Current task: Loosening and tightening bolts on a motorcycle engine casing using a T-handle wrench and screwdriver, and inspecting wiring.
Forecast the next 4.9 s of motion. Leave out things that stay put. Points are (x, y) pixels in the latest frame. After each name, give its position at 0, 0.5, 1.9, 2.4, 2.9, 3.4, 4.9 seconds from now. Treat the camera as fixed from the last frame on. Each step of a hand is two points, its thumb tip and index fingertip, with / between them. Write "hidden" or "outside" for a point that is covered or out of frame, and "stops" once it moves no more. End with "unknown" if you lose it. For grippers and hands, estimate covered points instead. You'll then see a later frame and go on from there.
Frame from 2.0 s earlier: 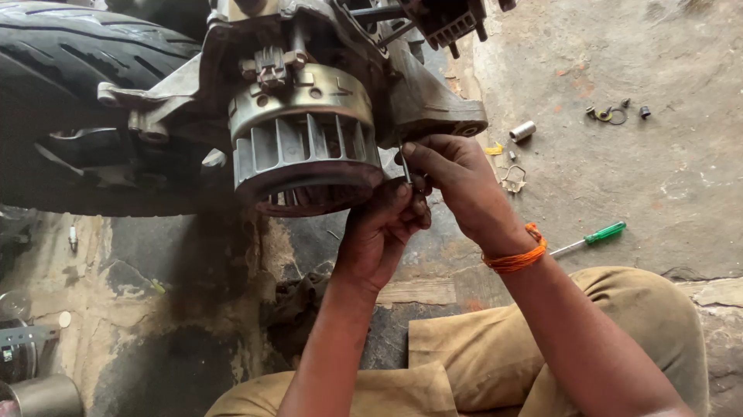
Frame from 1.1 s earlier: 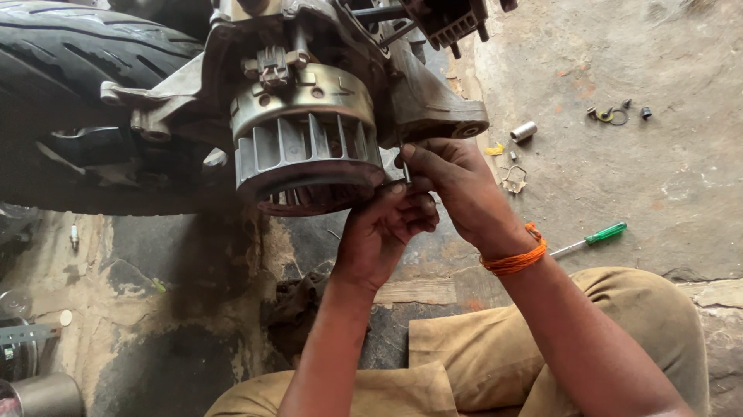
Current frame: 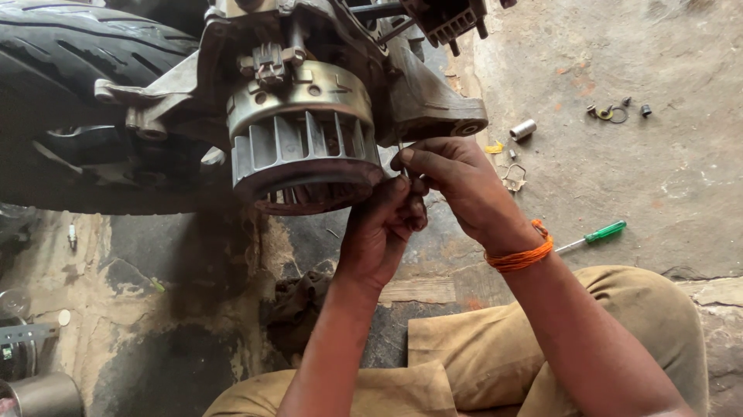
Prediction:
left hand: (397, 183)/(407, 183) (396, 179)/(422, 185) (407, 174)/(417, 185) (395, 175)/(409, 183) (408, 175)/(416, 184) (402, 173)/(402, 187) (397, 181)/(432, 189)
right hand: (408, 154)/(401, 168) (409, 151)/(403, 163) (410, 151)/(398, 162) (412, 146)/(403, 161) (415, 147)/(399, 156) (407, 154)/(399, 148) (411, 156)/(400, 143)

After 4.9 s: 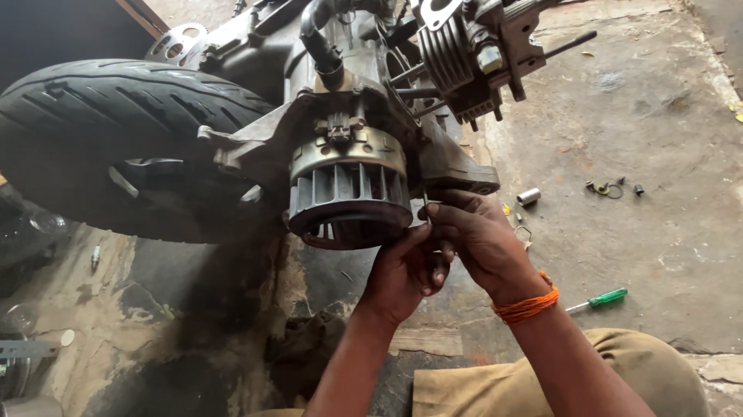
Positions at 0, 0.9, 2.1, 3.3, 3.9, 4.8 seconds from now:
pale tangled wire loop: (524, 236) (524, 236) (524, 236) (524, 236) (596, 264) (617, 275)
small black cap nut: (639, 190) (639, 190) (639, 190) (639, 190) (639, 190) (651, 201)
left hand: (420, 225)/(450, 234) (423, 223)/(439, 230) (428, 225)/(443, 230) (438, 228)/(441, 237) (431, 234)/(438, 240) (437, 229)/(441, 236)
right hand: (434, 204)/(424, 194) (434, 204)/(424, 198) (444, 200)/(433, 214) (578, 205)/(585, 201) (600, 255)/(591, 248) (656, 191)/(636, 192)

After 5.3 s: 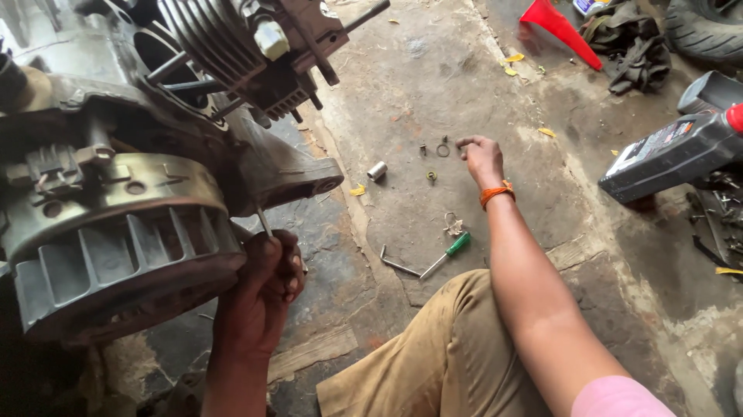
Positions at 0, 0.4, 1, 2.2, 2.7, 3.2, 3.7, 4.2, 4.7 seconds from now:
left hand: (267, 246)/(288, 243) (266, 246)/(283, 254) (267, 244)/(281, 257) (262, 238)/(299, 237) (263, 241)/(295, 239) (264, 237)/(297, 235) (266, 246)/(302, 237) (263, 250)/(276, 255) (248, 246)/(290, 240)
right hand: (473, 149)/(458, 145) (467, 145)/(457, 144) (465, 143)/(452, 140) (480, 148)/(466, 136) (410, 160)/(389, 142) (450, 199)/(448, 195) (460, 167)/(462, 168) (274, 216)/(269, 230) (257, 216)/(255, 235)

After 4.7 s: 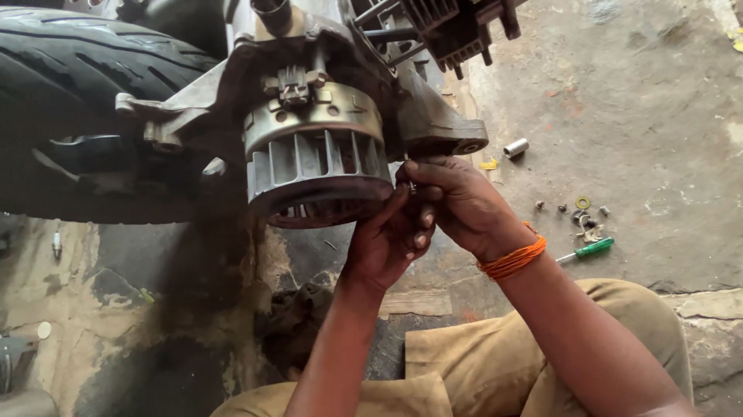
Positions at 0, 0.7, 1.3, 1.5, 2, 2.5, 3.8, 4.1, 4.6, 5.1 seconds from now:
long steel bolt: (410, 174) (410, 176) (411, 166) (409, 168) (407, 172) (386, 193) hidden (373, 194) hidden hidden
left hand: (397, 188)/(433, 193) (398, 189)/(419, 189) (417, 191)/(413, 195) (405, 189)/(423, 194) (412, 193)/(416, 183) (399, 268)/(380, 259) (322, 293)/(307, 272) (323, 297)/(309, 274) (326, 294)/(311, 273) (331, 291)/(316, 269)
right hand: (414, 162)/(407, 179) (415, 169)/(410, 172) (417, 167)/(408, 171) (414, 171)/(409, 171) (418, 167)/(401, 168) (384, 213)/(395, 190) (384, 191)/(386, 206) (362, 207)/(386, 206) (374, 192)/(376, 204) (381, 185)/(376, 204)

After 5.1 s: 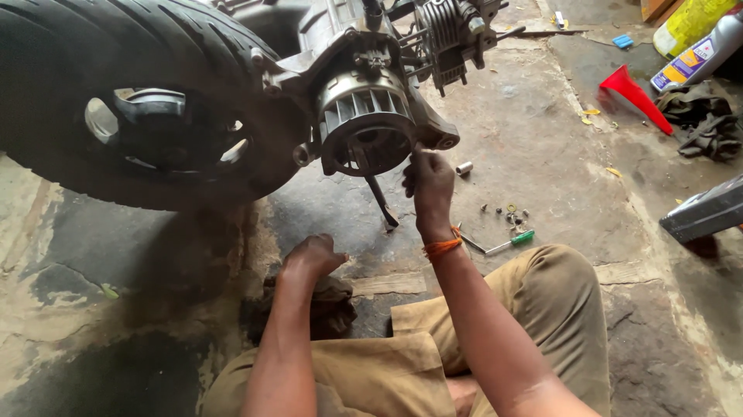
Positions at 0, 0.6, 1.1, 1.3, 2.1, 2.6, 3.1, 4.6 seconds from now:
left hand: (347, 258)/(327, 246) (346, 257)/(328, 246) (346, 258)/(327, 245) (345, 257)/(326, 245) (344, 259)/(328, 247) (343, 258)/(326, 246) (345, 258)/(327, 247) (358, 250)/(341, 227)
right hand: (419, 145)/(409, 163) (426, 142)/(407, 170) (423, 144)/(407, 165) (425, 144)/(421, 166) (419, 145)/(420, 159) (424, 145)/(415, 158) (416, 151)/(426, 159) (475, 173)/(490, 178)

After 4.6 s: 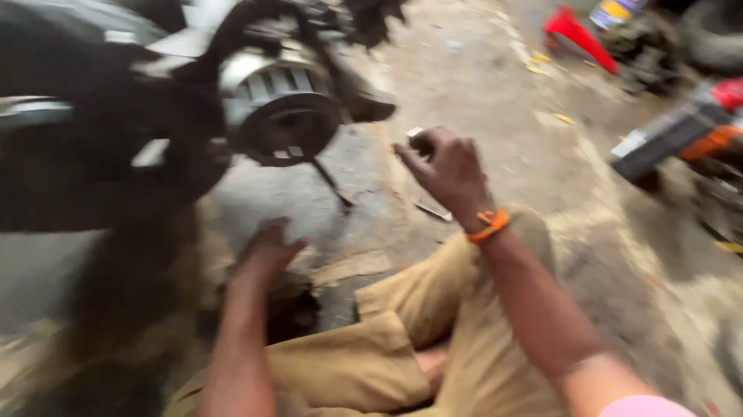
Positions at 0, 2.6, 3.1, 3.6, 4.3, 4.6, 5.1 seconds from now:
T-handle wrench: hidden outside outside (576, 354) (413, 260) (404, 249) (408, 251)
right hand: (401, 148)/(419, 151) outside outside (550, 342)/(552, 337) (440, 331)/(445, 293) (437, 322)/(440, 287) unknown

